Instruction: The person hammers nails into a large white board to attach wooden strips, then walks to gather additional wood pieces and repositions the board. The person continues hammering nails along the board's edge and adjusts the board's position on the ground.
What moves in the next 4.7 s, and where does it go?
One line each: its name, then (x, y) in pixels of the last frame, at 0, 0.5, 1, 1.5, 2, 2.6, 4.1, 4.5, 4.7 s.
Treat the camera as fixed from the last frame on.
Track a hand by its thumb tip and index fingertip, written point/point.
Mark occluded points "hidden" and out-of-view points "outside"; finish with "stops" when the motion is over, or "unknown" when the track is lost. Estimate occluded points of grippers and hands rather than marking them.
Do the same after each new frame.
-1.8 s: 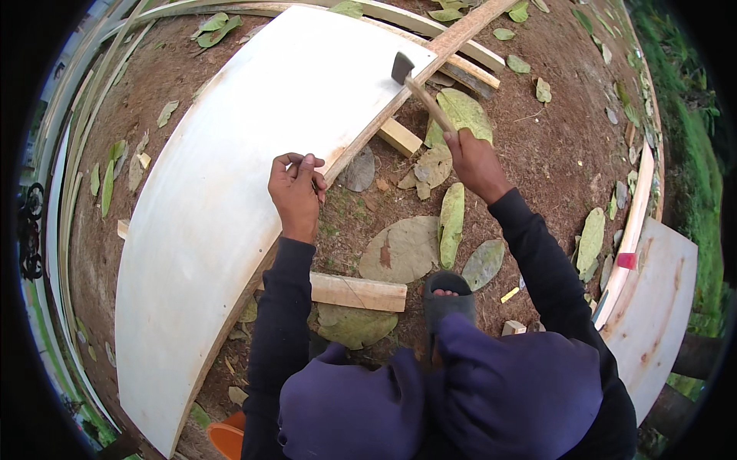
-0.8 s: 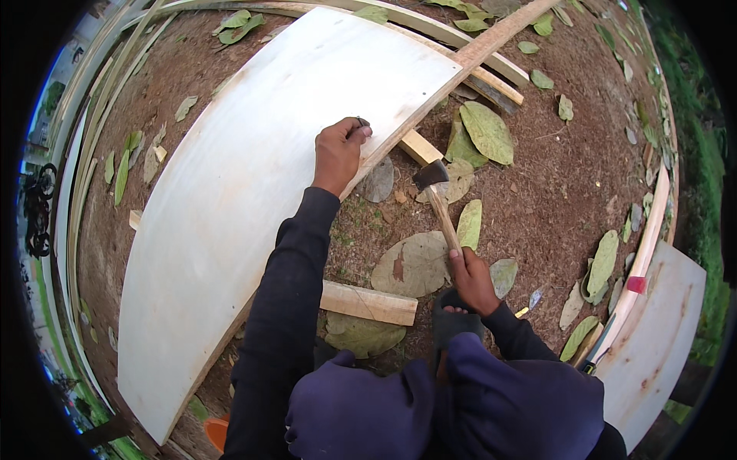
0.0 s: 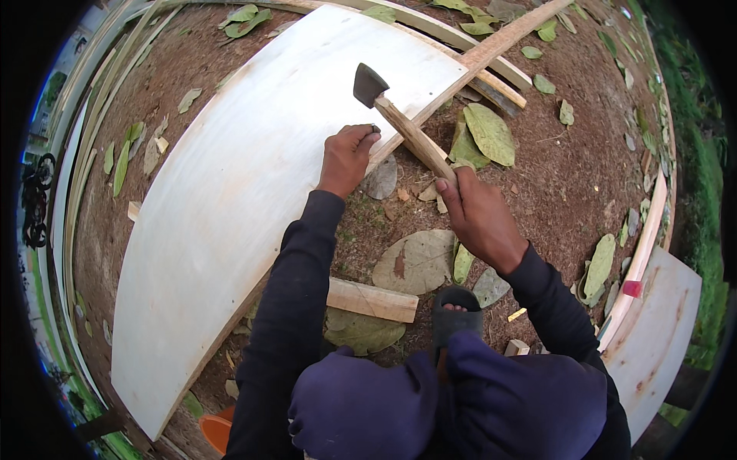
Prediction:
hatchet with wooden handle: (403, 124) (405, 143) (404, 146) (415, 142) (423, 118) (543, 63) (467, 89) (458, 105) (441, 129)
left hand: (374, 136)/(372, 132) (376, 139)/(373, 131) (278, 182)/(278, 168) (286, 185)/(287, 172) (286, 187)/(289, 174) (285, 186)/(287, 174) (293, 200)/(293, 188) (303, 213)/(298, 200) (288, 214)/(287, 201)
right hand: (443, 187)/(460, 188) (441, 189)/(460, 194) (446, 175)/(464, 181) (446, 170)/(463, 172) (462, 166)/(480, 176) (503, 153)/(507, 163) (471, 149)/(480, 161) (469, 149)/(482, 163) (457, 176)/(470, 189)

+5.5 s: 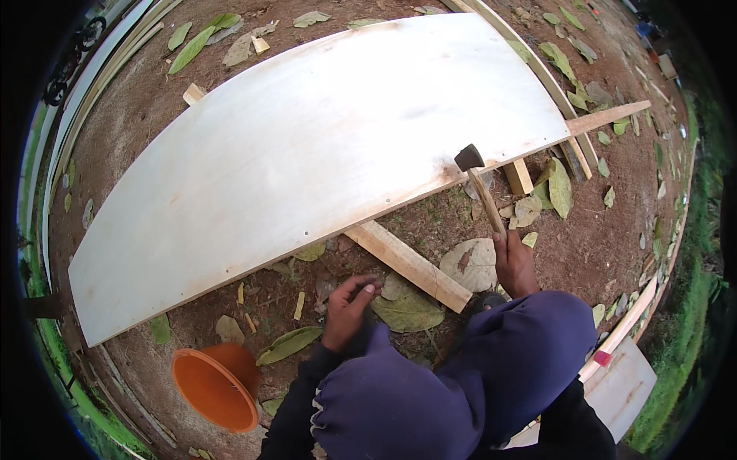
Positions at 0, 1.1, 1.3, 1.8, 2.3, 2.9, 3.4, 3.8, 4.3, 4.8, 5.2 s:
hatchet with wooden handle: (485, 197) (434, 215) (407, 212) (247, 245) (203, 431) (206, 428) (206, 428) (206, 428) (206, 428) hidden hidden
left hand: (369, 288)/(375, 279) (347, 287)/(356, 280) (347, 290)/(356, 282) (320, 356)/(363, 340) (322, 374)/(340, 351) (263, 378)/(294, 348) (268, 376)/(283, 363) (261, 389)/(269, 379) (247, 434)/(250, 432) (299, 336)/(266, 301) (325, 381)/(295, 343)
right hand: (496, 238)/(504, 245) (461, 258)/(468, 252) (443, 247)/(448, 234) (334, 208)/(333, 187) (237, 363)/(227, 354) (307, 264)/(308, 248) (354, 239)/(358, 224) (363, 239)/(370, 224) (386, 197)/(389, 165) (497, 247)/(514, 203) (581, 330)/(563, 316)

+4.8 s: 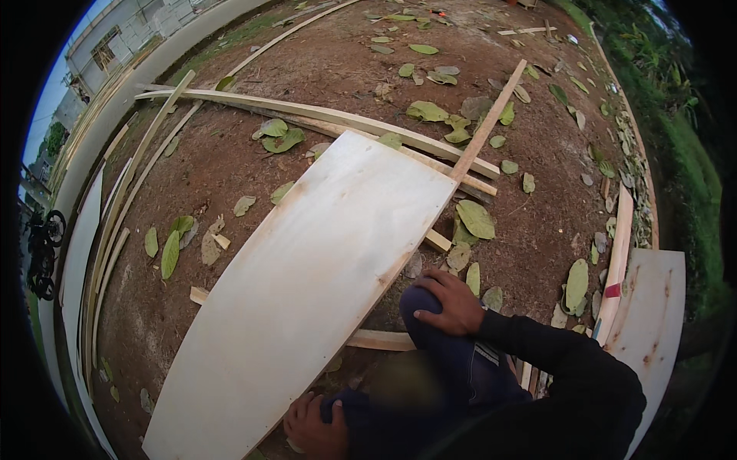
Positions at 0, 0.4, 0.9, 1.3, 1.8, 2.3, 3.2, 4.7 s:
left hand: (341, 404)/(320, 397) (367, 422)/(346, 413) outside (210, 336)/(219, 342) (519, 290)/(491, 305) (498, 184)/(485, 181) (500, 73)/(499, 80) (447, 2)/(449, 7)
right hand: (419, 316)/(420, 284) (488, 333)/(498, 320) (563, 418)/(563, 418) (636, 313)/(628, 315) (675, 234)/(671, 244) (622, 28)/(609, 39) (602, 87)/(606, 95) outside

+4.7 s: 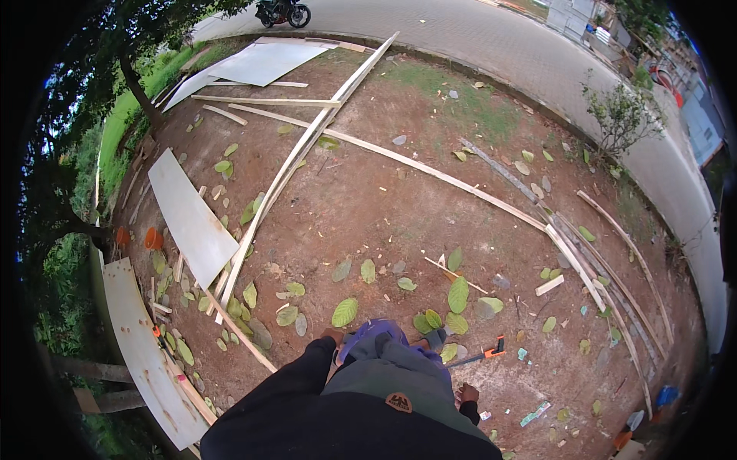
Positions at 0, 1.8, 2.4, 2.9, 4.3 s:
left hand: (344, 338)/(340, 339) (429, 265)/(422, 270) (413, 223)/(411, 223) (416, 205)/(414, 209) (468, 179)/(464, 184)
right hand: (462, 385)/(460, 387) (536, 258)/(535, 262) (523, 264)/(521, 272) (485, 303)/(483, 312) (544, 260)/(541, 267)

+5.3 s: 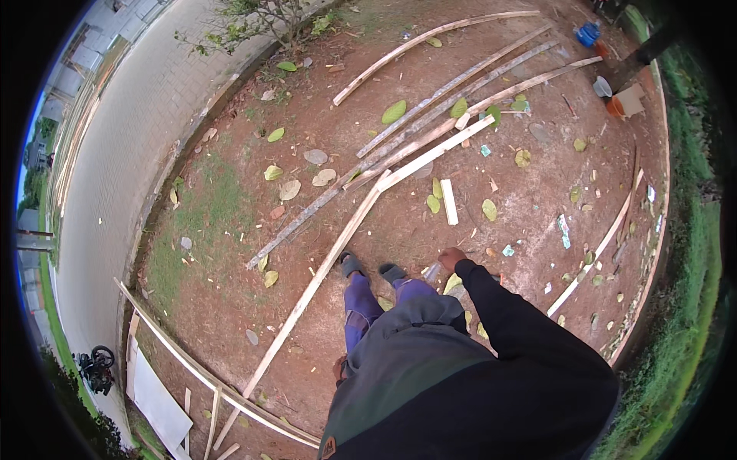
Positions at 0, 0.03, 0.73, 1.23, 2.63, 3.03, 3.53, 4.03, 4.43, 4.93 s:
long rough wooden strip: (466, 116) (466, 116) (466, 116) (466, 116) (441, 129) (467, 129) (542, 121) (563, 175) (554, 168) (559, 145)
left hand: (345, 353)/(347, 355) (345, 351)/(346, 353) (275, 270)/(278, 272) (317, 239)/(318, 243) (351, 198)/(348, 185) (378, 221)/(371, 203) (421, 244)/(414, 227) (425, 234)/(423, 235) (486, 224)/(478, 235) (491, 231)/(480, 234)
right hand: (438, 262)/(442, 261) (438, 258)/(440, 258) (402, 247)/(408, 253) (385, 238)/(395, 238) (386, 248)/(399, 240) (389, 247)/(393, 253) (434, 236)/(420, 228) (480, 271)/(469, 264) (475, 252)/(463, 259) (463, 245)/(448, 255)

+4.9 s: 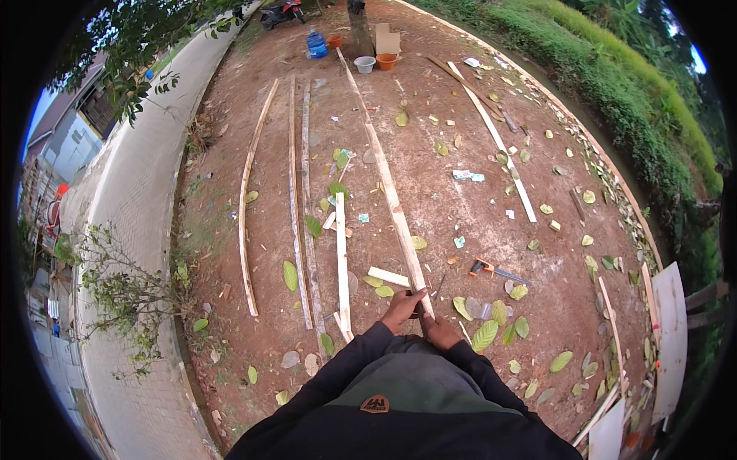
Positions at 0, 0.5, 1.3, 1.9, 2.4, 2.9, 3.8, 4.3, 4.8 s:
long rough wooden strip: (386, 178) (384, 185) (365, 173) (372, 173) (376, 173) (376, 176) (379, 180) (376, 180) (370, 178)
left hand: (426, 289)/(424, 296) (406, 279)/(411, 288) (410, 266)/(420, 275) (420, 275)/(413, 289) (421, 275)/(408, 286) (419, 274)/(413, 287) (417, 277)/(414, 285) (407, 277)/(416, 281) (389, 283)/(411, 288)
right hand: (426, 315)/(429, 326) (431, 308)/(417, 314) (433, 304)/(402, 314) (420, 310)/(409, 317) (422, 307)/(408, 316) (419, 308)/(407, 317) (418, 309)/(406, 318) (408, 316)/(404, 317) (394, 327)/(400, 322)

